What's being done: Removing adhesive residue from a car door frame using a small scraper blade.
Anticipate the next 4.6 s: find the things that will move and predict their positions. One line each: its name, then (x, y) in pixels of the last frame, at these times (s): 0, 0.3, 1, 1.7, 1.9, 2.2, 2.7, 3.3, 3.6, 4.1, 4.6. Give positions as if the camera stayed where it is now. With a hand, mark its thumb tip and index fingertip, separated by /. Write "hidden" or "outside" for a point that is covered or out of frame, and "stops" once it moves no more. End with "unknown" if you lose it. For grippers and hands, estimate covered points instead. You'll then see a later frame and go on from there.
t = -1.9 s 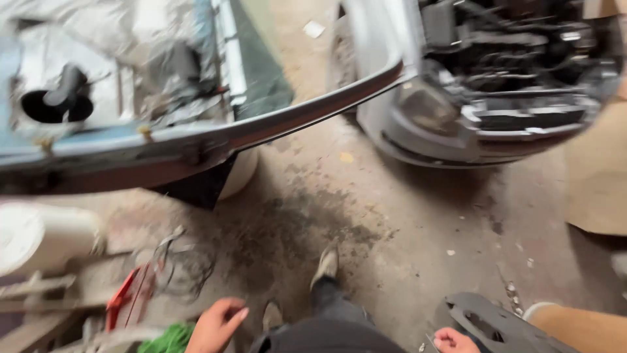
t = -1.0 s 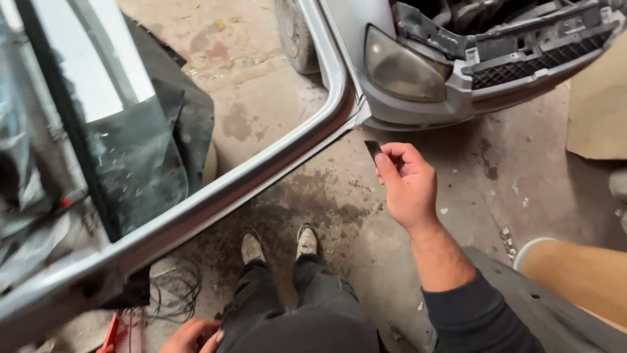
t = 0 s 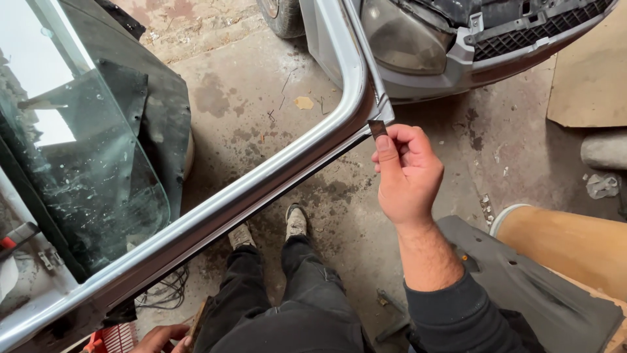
small scraper blade: (378, 129) (377, 130) (378, 132) (388, 127) (383, 121) (407, 132) (445, 225) (446, 230) (450, 216) hidden hidden
left hand: (188, 338)/(185, 332) (189, 337)/(186, 331) (189, 339)/(186, 333) (174, 344)/(176, 351) (186, 352)/outside outside (211, 281)/(209, 293) (350, 214)/(331, 145) (355, 201)/(338, 143) (342, 199)/(324, 150) (340, 161)/(317, 150)
right hand: (382, 143)/(385, 134) (380, 143)/(382, 137) (381, 144)/(383, 136) (393, 138)/(395, 131) (388, 134)/(392, 133) (411, 145)/(417, 143) (451, 218)/(454, 211) (453, 240)/(452, 237) (457, 226)/(455, 224) (465, 210)/(463, 208) (467, 144)/(463, 144)

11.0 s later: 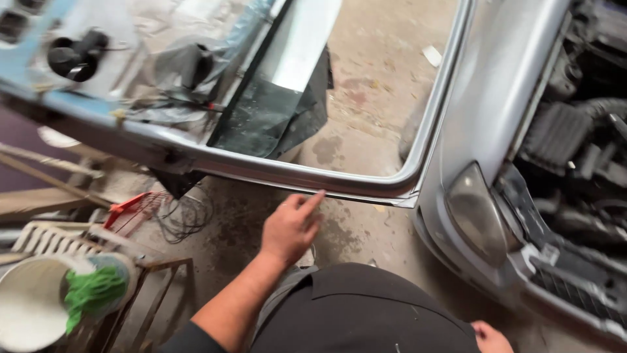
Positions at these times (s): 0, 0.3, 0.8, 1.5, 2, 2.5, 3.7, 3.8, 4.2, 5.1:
small scraper blade: hidden (449, 292) (423, 232) (415, 227) (415, 226) (415, 226) (415, 282) (415, 284) (409, 293) hidden
left hand: (317, 222)/(323, 193) (317, 222)/(317, 204) (329, 225)/(324, 211) (324, 225)/(323, 211) (323, 225)/(321, 211) (322, 227)/(320, 213) (226, 199)/(203, 180) (227, 200)/(203, 180) (253, 288)/(241, 299) (214, 262)/(212, 272)
right hand: (469, 332)/(468, 330) (452, 308)/(454, 303) (433, 239)/(430, 231) (427, 232)/(423, 226) (426, 232)/(424, 227) (427, 234)/(429, 229) (418, 290)/(424, 290) (418, 291)/(424, 291) (412, 305)/(416, 302) (402, 308)/(404, 296)

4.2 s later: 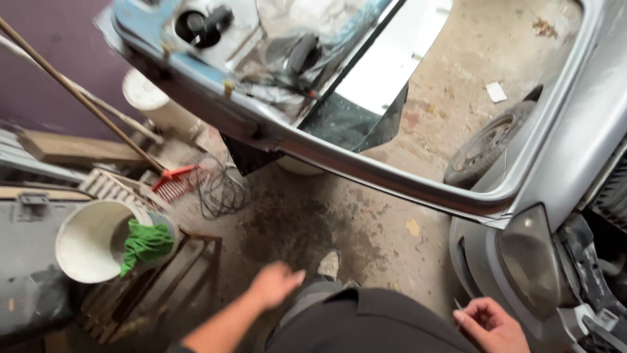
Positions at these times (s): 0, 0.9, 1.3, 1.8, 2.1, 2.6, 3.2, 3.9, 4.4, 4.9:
small scraper blade: (458, 306) hidden hidden (289, 173) (292, 174) (290, 172) (288, 173) (425, 229) (490, 248) (480, 247)
left hand: (302, 276)/(286, 285) (276, 242)/(268, 253) (285, 197)/(288, 201) (295, 188)/(298, 189) (293, 184)/(296, 186) (291, 181)/(294, 186) (290, 182)/(293, 186) (284, 186)/(288, 192) (345, 206)/(346, 206) (341, 183)/(350, 175)
right hand: (461, 317)/(465, 316) (438, 325)/(439, 314) (363, 228)/(366, 221) (290, 181)/(294, 174) (288, 177)/(291, 170) (285, 173)/(288, 172) (285, 176)/(288, 178) (417, 237)/(425, 232) (481, 252)/(482, 252) (471, 247)/(468, 248)

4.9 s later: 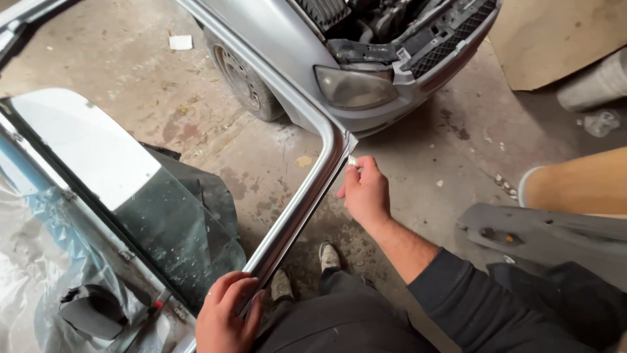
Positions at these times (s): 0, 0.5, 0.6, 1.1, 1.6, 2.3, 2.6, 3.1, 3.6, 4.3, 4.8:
small scraper blade: (352, 161) (353, 161) (353, 162) (348, 167) (344, 176) (329, 196) (330, 202) (410, 223) (449, 236) (456, 239) (453, 241)
left hand: (263, 298)/(256, 285) (239, 294)/(242, 279) (239, 295)/(242, 280) (240, 298)/(242, 283) (239, 297)/(242, 283) (241, 296)/(242, 284) (240, 298)/(242, 286) (311, 250)/(304, 242) (359, 178)/(358, 169) (352, 187)/(349, 171) (360, 183)/(362, 167)
right hand: (351, 170)/(350, 170) (351, 169)/(348, 172) (351, 169)/(348, 171) (347, 174)/(345, 177) (342, 183)/(339, 186) (326, 204)/(323, 206) (330, 208)/(328, 212) (413, 232)/(412, 236) (454, 241)/(452, 245) (461, 244)/(461, 249) (457, 245)/(456, 250)

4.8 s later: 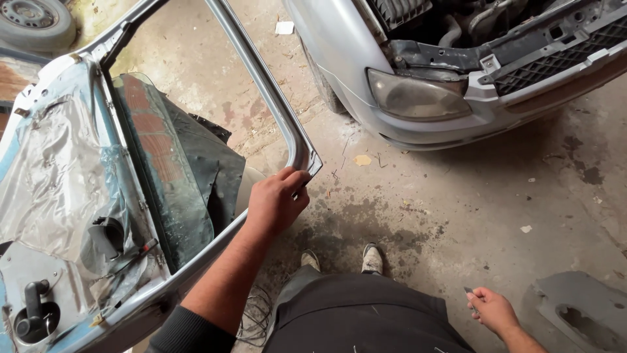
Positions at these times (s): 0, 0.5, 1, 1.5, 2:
left hand: (301, 194)/(305, 180) (301, 190)/(302, 187) (308, 182)/(300, 181) (311, 179)/(307, 173) (310, 191)/(311, 180)

